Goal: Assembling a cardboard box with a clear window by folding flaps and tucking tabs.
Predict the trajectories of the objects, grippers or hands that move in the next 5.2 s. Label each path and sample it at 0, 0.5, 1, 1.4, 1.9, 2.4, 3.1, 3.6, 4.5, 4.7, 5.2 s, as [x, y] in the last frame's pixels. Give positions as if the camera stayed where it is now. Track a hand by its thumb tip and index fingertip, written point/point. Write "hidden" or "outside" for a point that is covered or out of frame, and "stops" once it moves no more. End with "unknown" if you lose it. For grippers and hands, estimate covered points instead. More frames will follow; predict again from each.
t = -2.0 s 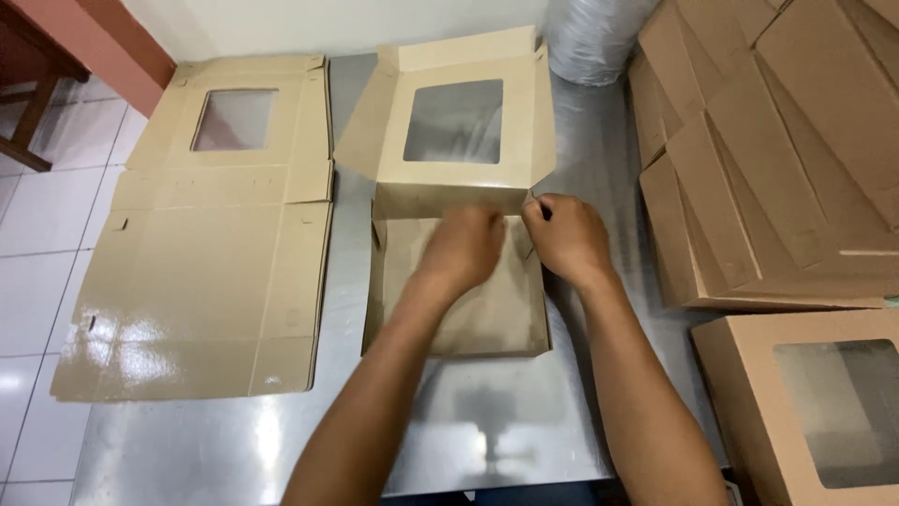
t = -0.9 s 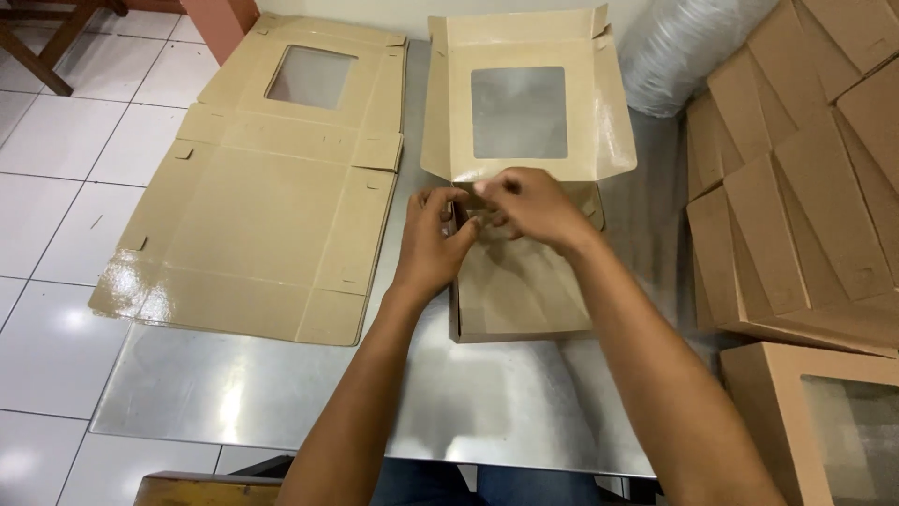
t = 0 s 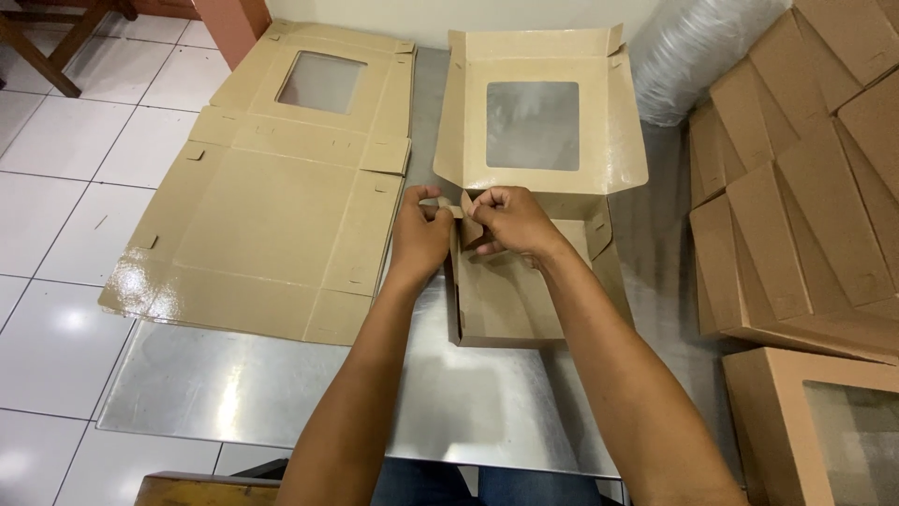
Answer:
brown cardboard box with clear window: [541, 204] [541, 204] [541, 203] [536, 204] [535, 205] [529, 204] [526, 205] [524, 206] [524, 220] [527, 255] [529, 287]
left hand: [445, 212]/[435, 190] [454, 211]/[440, 193] [453, 201]/[450, 203] [473, 206]/[453, 205] [463, 211]/[448, 221] [458, 225]/[443, 218] [446, 232]/[444, 226] [445, 229]/[445, 227] [474, 226]/[441, 249] [438, 194]/[423, 220] [437, 203]/[445, 197]
right hand: [472, 210]/[473, 218] [468, 207]/[472, 216] [469, 203]/[464, 215] [469, 208]/[467, 222] [465, 216]/[462, 225] [477, 232]/[482, 235] [600, 212]/[601, 222] [592, 213]/[596, 222] [599, 235]/[599, 244] [601, 260]/[602, 263] [629, 250]/[637, 271]

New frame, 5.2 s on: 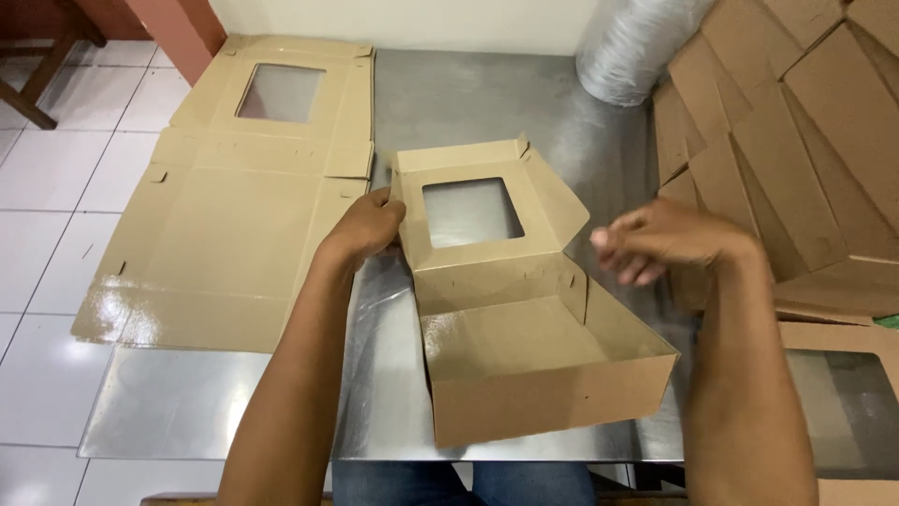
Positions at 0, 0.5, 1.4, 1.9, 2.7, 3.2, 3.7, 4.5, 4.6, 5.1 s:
brown cardboard box with clear window: [499, 281] [492, 257] [476, 316] [473, 317] [462, 332] [444, 359] [446, 360] stops
left hand: [398, 205]/[408, 199] [421, 225]/[413, 198] [401, 217]/[393, 185] [399, 223]/[402, 176] [465, 221]/[466, 199] [516, 223]/[511, 208] [515, 222]/[510, 217] stops
right hand: [589, 235]/[604, 255] [561, 200]/[552, 203] [547, 219]/[549, 182] [547, 223]/[545, 182] [540, 238]/[531, 222] [523, 240]/[512, 222] [527, 223]/[520, 211] stops

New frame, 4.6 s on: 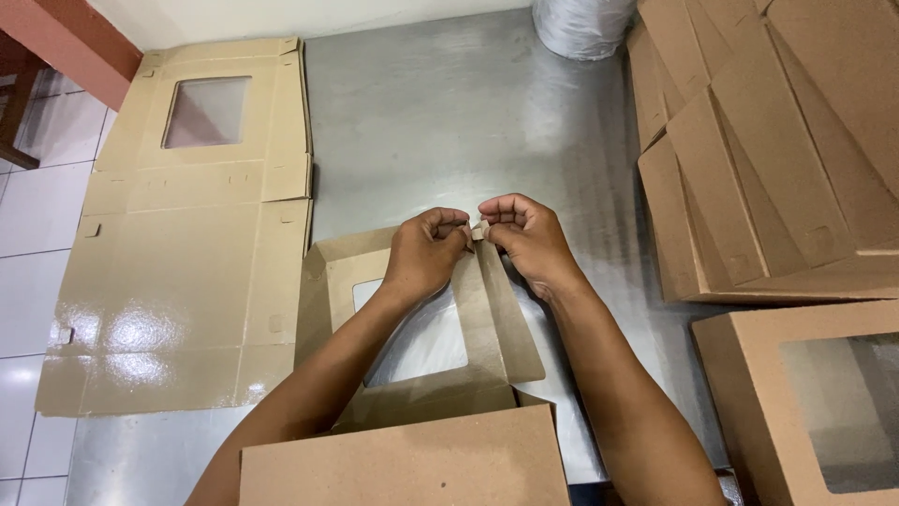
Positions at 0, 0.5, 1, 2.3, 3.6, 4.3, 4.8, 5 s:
brown cardboard box with clear window: [417, 399] [421, 397] [420, 400] [424, 403] [455, 375] [487, 349] [493, 353] [498, 354]
left hand: [464, 228]/[467, 221] [468, 229]/[469, 222] [465, 235]/[468, 225] [463, 240]/[467, 225] [397, 244]/[363, 194] [356, 265]/[339, 243] [362, 262]/[341, 233] [364, 260]/[345, 231]
right hand: [485, 230]/[480, 212] [485, 231]/[480, 214] [484, 234]/[478, 214] [484, 234]/[478, 219] [493, 218]/[503, 224] [502, 202]/[509, 207] [496, 205]/[513, 213] [507, 199]/[518, 211]

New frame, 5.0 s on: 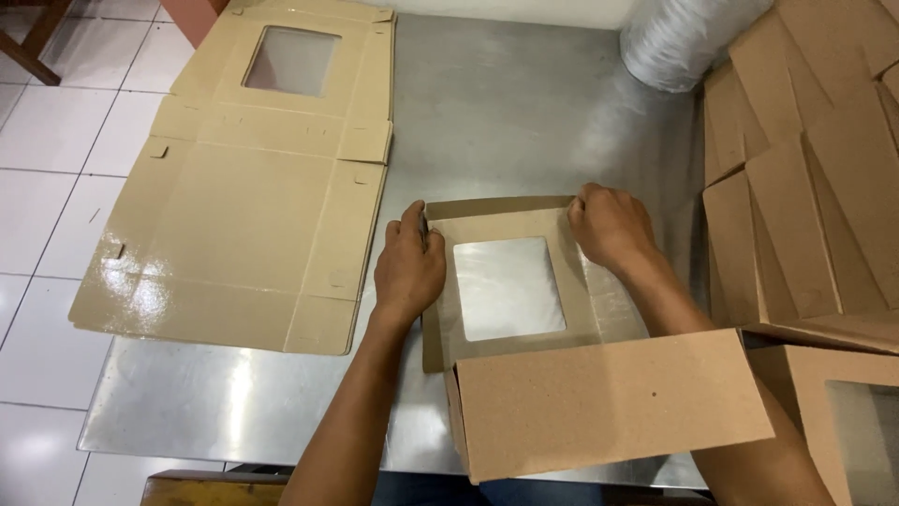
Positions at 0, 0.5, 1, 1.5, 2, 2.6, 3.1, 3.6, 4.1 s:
brown cardboard box with clear window: [545, 346] [551, 355] [549, 356] [557, 372] stops
left hand: [433, 232]/[415, 202] [427, 245]/[418, 218] [424, 231]/[422, 236] [429, 225]/[428, 233] [430, 219]/[436, 233] [441, 223]/[441, 232] [436, 227]/[434, 233] [446, 215]/[437, 213] [445, 226]/[437, 244]
right hand: [577, 200]/[583, 214] [551, 201]/[563, 163] [434, 224]/[422, 214] [447, 221]/[436, 205] [447, 225]/[441, 211] [450, 234]/[445, 212] [462, 226]/[457, 231] [452, 225]/[448, 240] [458, 233]/[454, 249]

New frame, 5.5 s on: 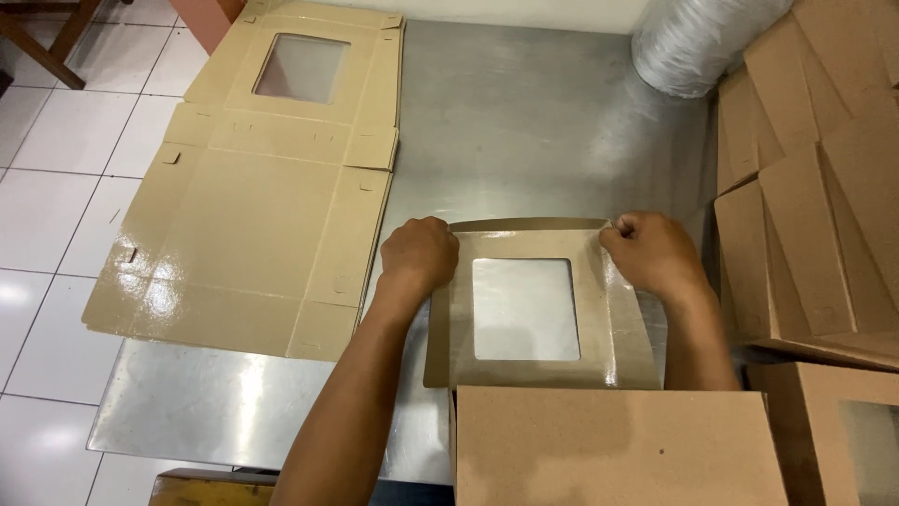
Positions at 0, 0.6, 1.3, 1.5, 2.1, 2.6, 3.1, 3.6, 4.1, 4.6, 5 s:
brown cardboard box with clear window: [559, 379] [558, 366] [553, 359] [548, 361] [541, 340] [545, 275] [540, 229] [516, 194] [531, 261] [517, 269] [515, 156]
left hand: [444, 236]/[441, 251] [447, 232]/[440, 247] [447, 232]/[440, 248] [443, 239]/[439, 248] [449, 210]/[441, 230] [435, 99]/[429, 119] [447, 177]/[431, 193] [425, 177]/[429, 165] [424, 241]/[419, 192] [457, 378]/[419, 301] [459, 225]/[414, 174]
right hand: [607, 237]/[618, 254] [596, 229]/[605, 247] [593, 226]/[607, 246] [601, 227]/[603, 241] [591, 209]/[608, 236] [672, 103]/[667, 92] [635, 202]/[633, 210] [608, 187]/[599, 191] [602, 250]/[605, 212] [612, 329]/[610, 277] [576, 228]/[614, 159]

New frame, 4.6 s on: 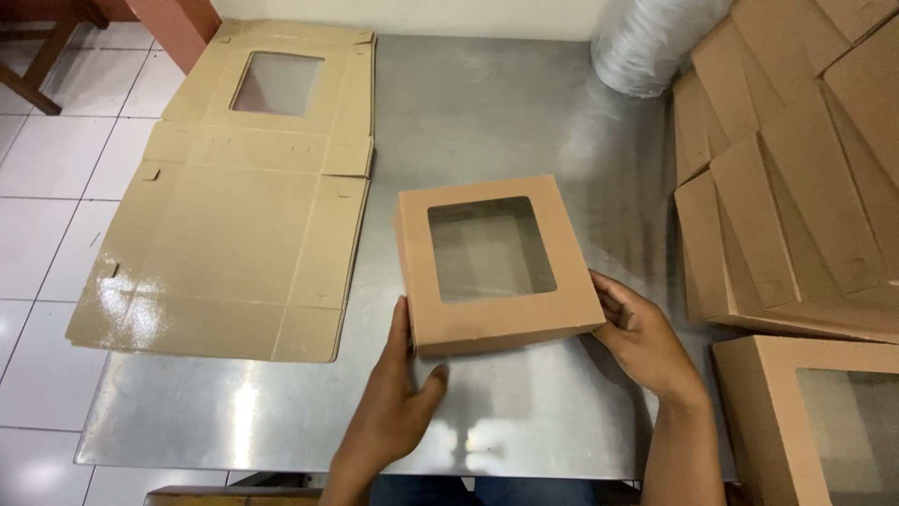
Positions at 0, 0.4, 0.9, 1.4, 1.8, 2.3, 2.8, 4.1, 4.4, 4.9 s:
brown cardboard box with clear window: [492, 263] [485, 156] [482, 154] [480, 157] [480, 160] [462, 185] [481, 179] [477, 185] [480, 190] [466, 181]
left hand: [438, 370]/[398, 298] [435, 225]/[390, 177] [431, 223]/[406, 204] [419, 224]/[407, 206] [412, 228]/[410, 213] [422, 230]/[400, 191] [474, 250]/[421, 192] [452, 235]/[378, 187] [477, 253]/[410, 186] [474, 245]/[400, 191]
right hand: [585, 316]/[581, 267] [546, 221]/[576, 155] [530, 230]/[554, 171] [434, 223]/[421, 163] [437, 231]/[423, 178] [462, 241]/[442, 200] [535, 132]/[543, 107] [572, 162]/[578, 123] [548, 166]/[574, 133] [522, 249]/[537, 209]

